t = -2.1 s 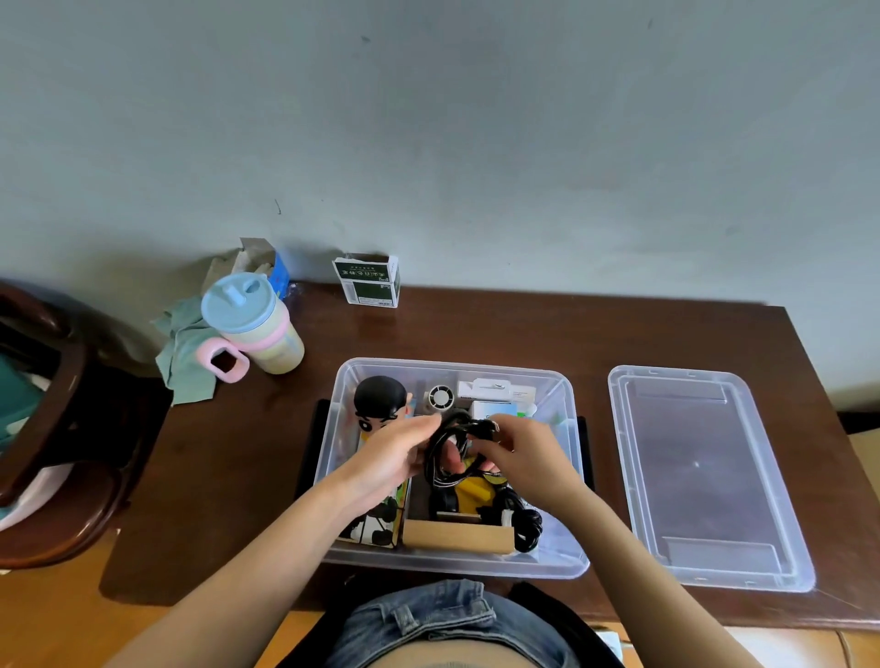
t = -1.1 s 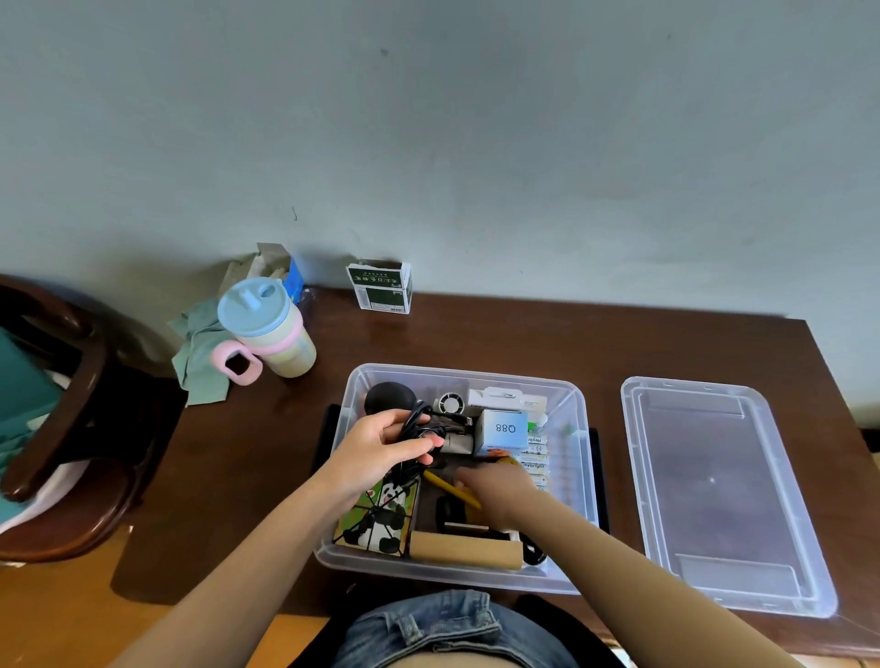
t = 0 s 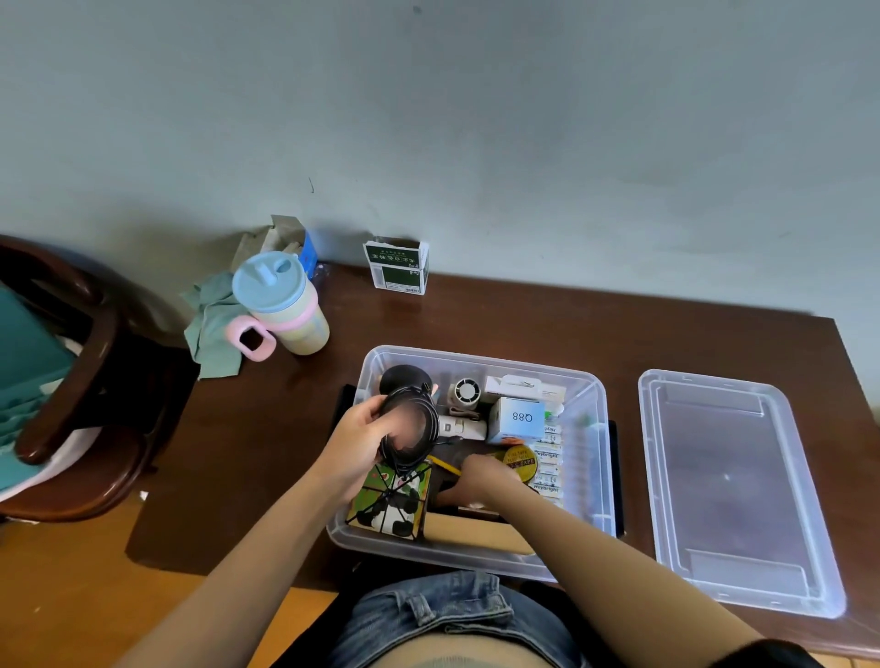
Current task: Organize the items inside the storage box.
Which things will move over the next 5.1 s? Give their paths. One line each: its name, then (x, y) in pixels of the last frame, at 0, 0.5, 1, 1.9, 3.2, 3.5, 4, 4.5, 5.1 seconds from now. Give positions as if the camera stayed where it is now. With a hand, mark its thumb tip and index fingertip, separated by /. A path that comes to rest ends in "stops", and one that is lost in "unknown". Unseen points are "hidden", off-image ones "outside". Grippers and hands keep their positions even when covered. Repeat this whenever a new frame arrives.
large coiled black cable: (408, 427) (392, 396) (348, 375) (407, 384) (373, 392) (392, 402) (412, 395) (438, 397) (437, 393)
yellow utility knife: (445, 467) (466, 433) (391, 455) (510, 453) (500, 462) (476, 471) (481, 459) (518, 446) (507, 491)
round black puck: hidden (446, 461) (392, 488) (370, 511) stops
left hand: (404, 408)/(408, 420) (371, 373)/(389, 373) (316, 355)/(334, 357) (388, 360)/(404, 368) (351, 367)/(369, 373) (378, 378)/(375, 399) (410, 374)/(404, 395) (437, 376)/(435, 395) (438, 372)/(435, 390)
right hand: (432, 498)/(467, 492) (439, 467)/(481, 473) (379, 509)/(415, 475) (527, 458)/(534, 453) (503, 465)/(527, 475) (485, 491)/(504, 473) (486, 471)/(499, 473) (525, 469)/(545, 476) (552, 494)/(551, 494)

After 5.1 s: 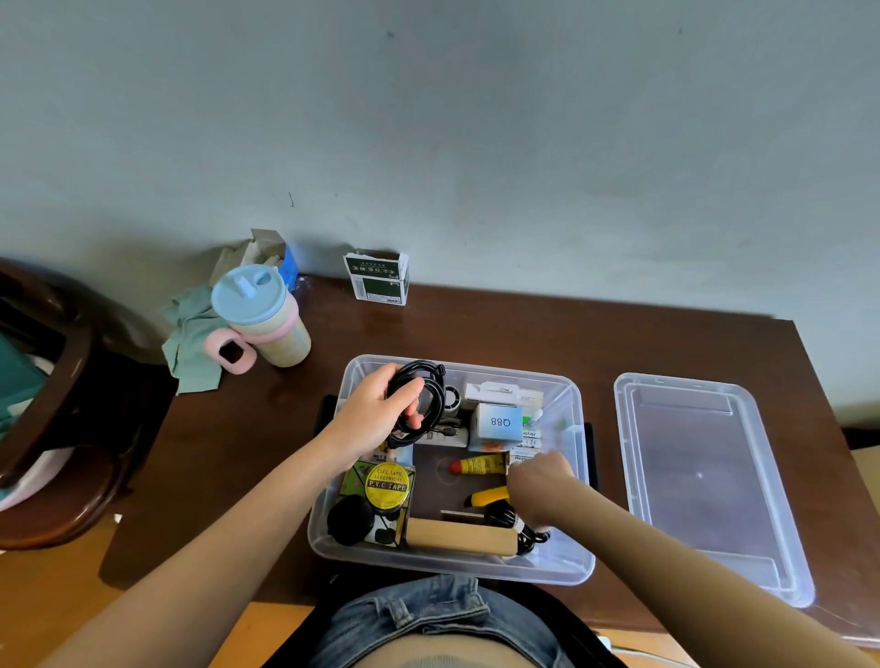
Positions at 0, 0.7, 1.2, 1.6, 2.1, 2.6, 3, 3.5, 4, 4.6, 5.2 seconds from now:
large coiled black cable: (417, 399) (433, 406) (420, 408) (442, 413) (477, 442) (463, 452) (472, 449) (465, 447) (461, 449) (462, 439) (462, 439)
yellow utility knife: (490, 496) (541, 430) (550, 433) stops
yellow tape measure: hidden (525, 489) (534, 473) hidden hidden hidden hidden hidden (527, 496) (522, 474) (519, 474)
yellow glue tube with red cap: (478, 466) (478, 466) (477, 481) (476, 493) (491, 504) (498, 507) (491, 501) (492, 500) (499, 502) hidden hidden
left hand: (418, 379)/(414, 396) (433, 381)/(426, 401) (423, 382)/(414, 400) (450, 403)/(449, 405) (466, 449)/(462, 448) (456, 428)/(448, 424) (442, 444)/(445, 444) (414, 424)/(423, 427) (431, 423)/(434, 417) (478, 491)/(472, 504) (505, 521)/(521, 493)
right hand: (532, 497)/(531, 497) (565, 469)/(557, 439) (471, 472)/(459, 460) (502, 484)/(467, 469) (508, 488)/(485, 471) (512, 487)/(487, 475) (493, 511)/(489, 477) (500, 498)/(492, 475) (517, 459)/(502, 469) (547, 470)/(544, 466) (544, 468)/(528, 464)

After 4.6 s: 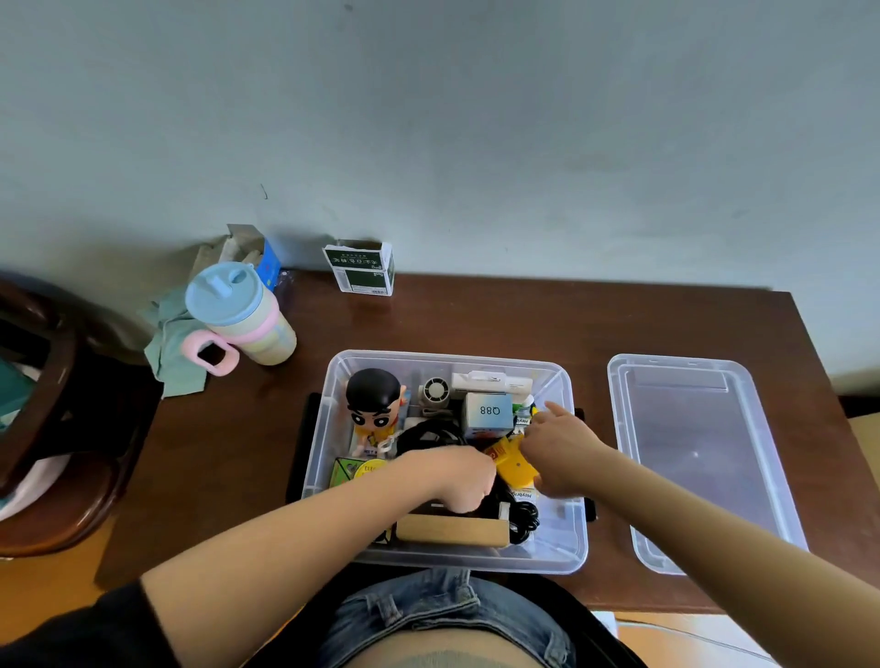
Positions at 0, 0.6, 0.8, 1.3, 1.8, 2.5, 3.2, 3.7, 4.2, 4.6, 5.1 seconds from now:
large coiled black cable: (430, 438) (430, 438) (430, 438) (430, 438) (430, 438) (430, 438) (442, 448) (436, 446) (436, 446) (436, 446) (451, 438)
black cord bundle with white tie: (514, 515) (517, 514) (517, 513) (498, 482) (450, 476) (445, 457) (455, 486) (434, 499) (451, 490) (448, 497) (445, 495)
left hand: (469, 483)/(462, 497) (497, 511)/(513, 482) (500, 510)/(499, 488) (482, 494)/(484, 465) (431, 493)/(434, 462) (430, 459)/(439, 446) (436, 440)/(449, 424) (434, 418)/(450, 423) (413, 487)/(440, 504) (404, 486)/(408, 500) (430, 457)/(445, 454)
right hand: (539, 458)/(536, 454) (535, 456)/(520, 452) (537, 457)/(525, 456) (532, 452)/(508, 444) (476, 495)/(466, 495) (466, 499)/(460, 498) (471, 485)/(467, 479) (427, 498)/(439, 486) (443, 511)/(452, 494) (460, 500)/(460, 485) (460, 512)/(469, 492)

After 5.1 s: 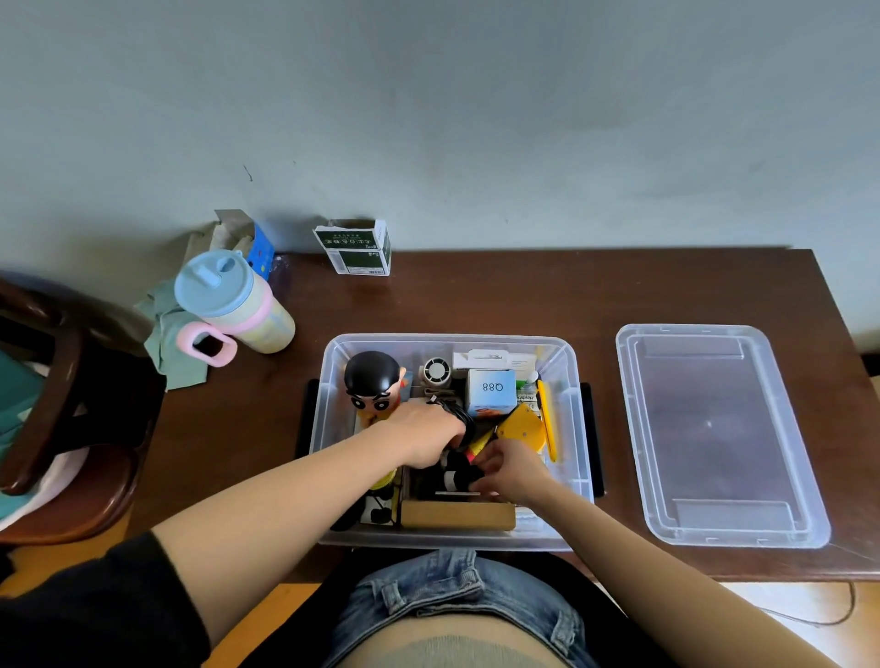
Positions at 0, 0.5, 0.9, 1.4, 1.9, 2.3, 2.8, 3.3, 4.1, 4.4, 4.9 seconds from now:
yellow tape measure: (521, 430) (521, 430) (521, 430) (521, 430) (521, 430) (521, 430) (500, 432) (497, 432) (493, 424) (508, 415) (499, 421)
yellow glue tube with red cap: (480, 445) (480, 445) (480, 445) (470, 445) (484, 465) (500, 488) (531, 531) stops
left hand: (435, 439)/(450, 435) (441, 444)/(438, 434) (433, 443)/(434, 441) (430, 431)/(438, 428) (435, 433)/(438, 426) (439, 453)/(438, 447) (411, 416)/(426, 414) (441, 417)/(457, 401) (482, 410)/(483, 395) (461, 407)/(473, 400) (420, 408)/(452, 396)
right hand: (468, 492)/(476, 472) (465, 478)/(486, 481) (468, 478)/(468, 479) (487, 455)/(476, 458) (481, 452)/(476, 442) (538, 478)/(543, 495) (515, 435)/(515, 413) (501, 407)/(505, 449) (492, 414)/(493, 410) (508, 417)/(511, 409) (504, 423)/(509, 410)

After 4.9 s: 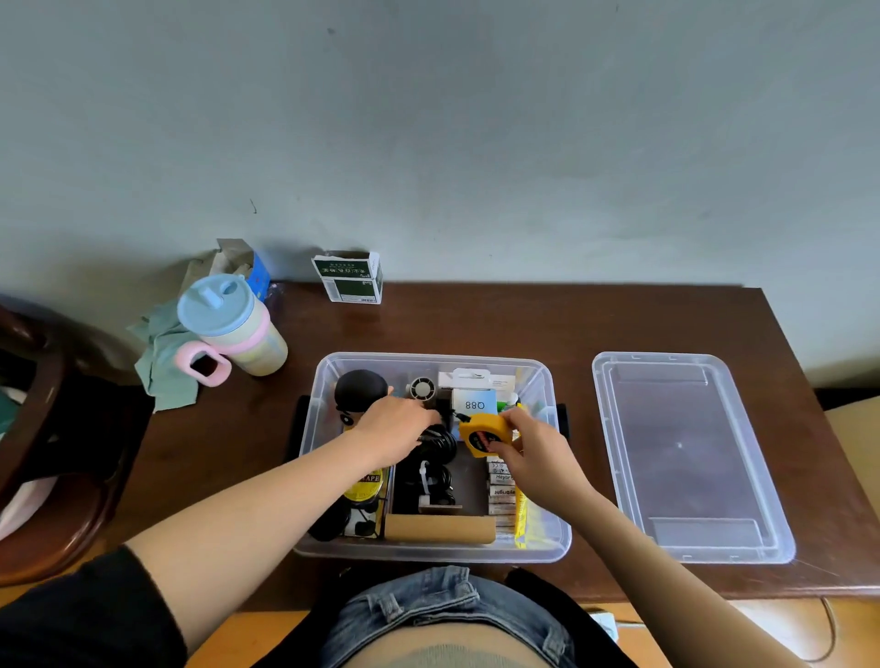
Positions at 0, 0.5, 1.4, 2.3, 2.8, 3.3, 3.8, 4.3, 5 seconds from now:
large coiled black cable: (435, 438) (429, 437) (413, 430) (413, 430) (413, 430) (432, 435) (431, 440) (428, 435) (421, 430)
yellow tape measure: (485, 434) (484, 444) hidden (471, 442) (466, 452) (463, 445) (456, 447) (465, 445) (465, 445)
left hand: (409, 426)/(440, 416) (394, 420)/(417, 417) (439, 461)/(438, 472) (451, 472)/(458, 450) (437, 451)/(450, 435) (424, 427)/(440, 410) (410, 425)/(433, 434) (424, 430)/(441, 417) (356, 449)/(348, 451)
right hand: (490, 439)/(494, 427) (487, 445)/(490, 436) (477, 452)/(470, 442) (487, 463)/(480, 466) (494, 460)/(489, 470) (498, 446)/(489, 448) (469, 449)/(465, 433) (470, 448)/(463, 435) (371, 489)/(347, 445)

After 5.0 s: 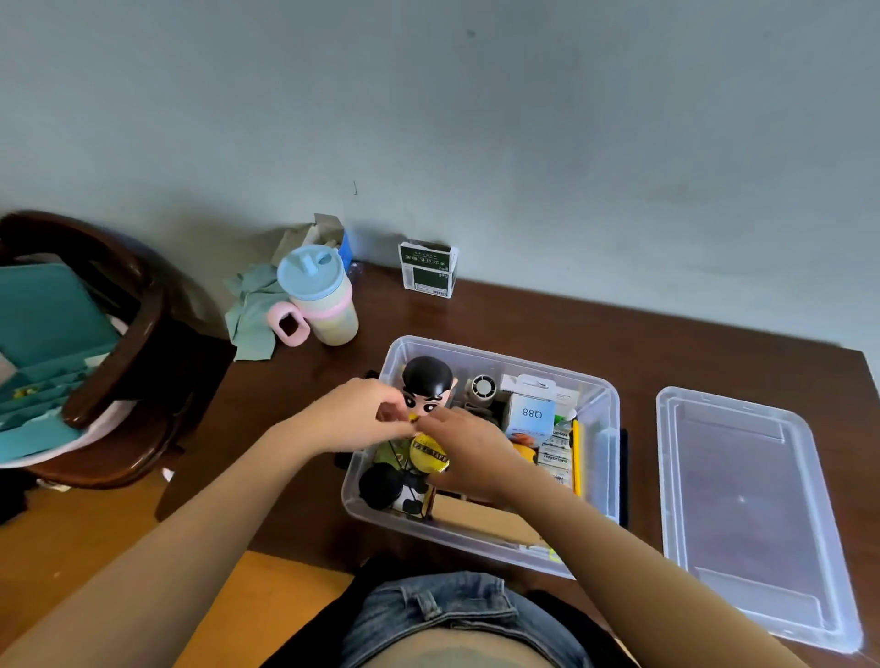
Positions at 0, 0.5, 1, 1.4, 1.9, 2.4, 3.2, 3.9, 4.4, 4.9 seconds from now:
round black puck: (381, 485) (378, 485) (421, 472) (453, 462) (492, 449) (494, 449) (497, 449) (532, 456) (531, 473) (508, 483)
PVC tape roll with yellow label: (428, 453) (540, 462) (530, 478) (520, 472) (515, 466) (514, 469) (518, 466) hidden hidden hidden
left hand: (419, 429)/(412, 429) (402, 498)/(410, 468) (500, 433)/(499, 452) (498, 455)/(507, 468) (500, 451)/(509, 468) (500, 472)/(511, 464) (516, 472)/(499, 459) (534, 482)/(541, 442) (501, 434)/(517, 421) (486, 469)/(494, 472)
right hand: (424, 470)/(407, 424) (524, 475)/(520, 442) (548, 472)/(538, 466) (546, 478)/(533, 474) (547, 465)/(538, 456) (540, 469)/(533, 468) (548, 472)/(540, 469) (516, 467)/(525, 449) (520, 487)/(537, 480) (507, 499)/(523, 482)

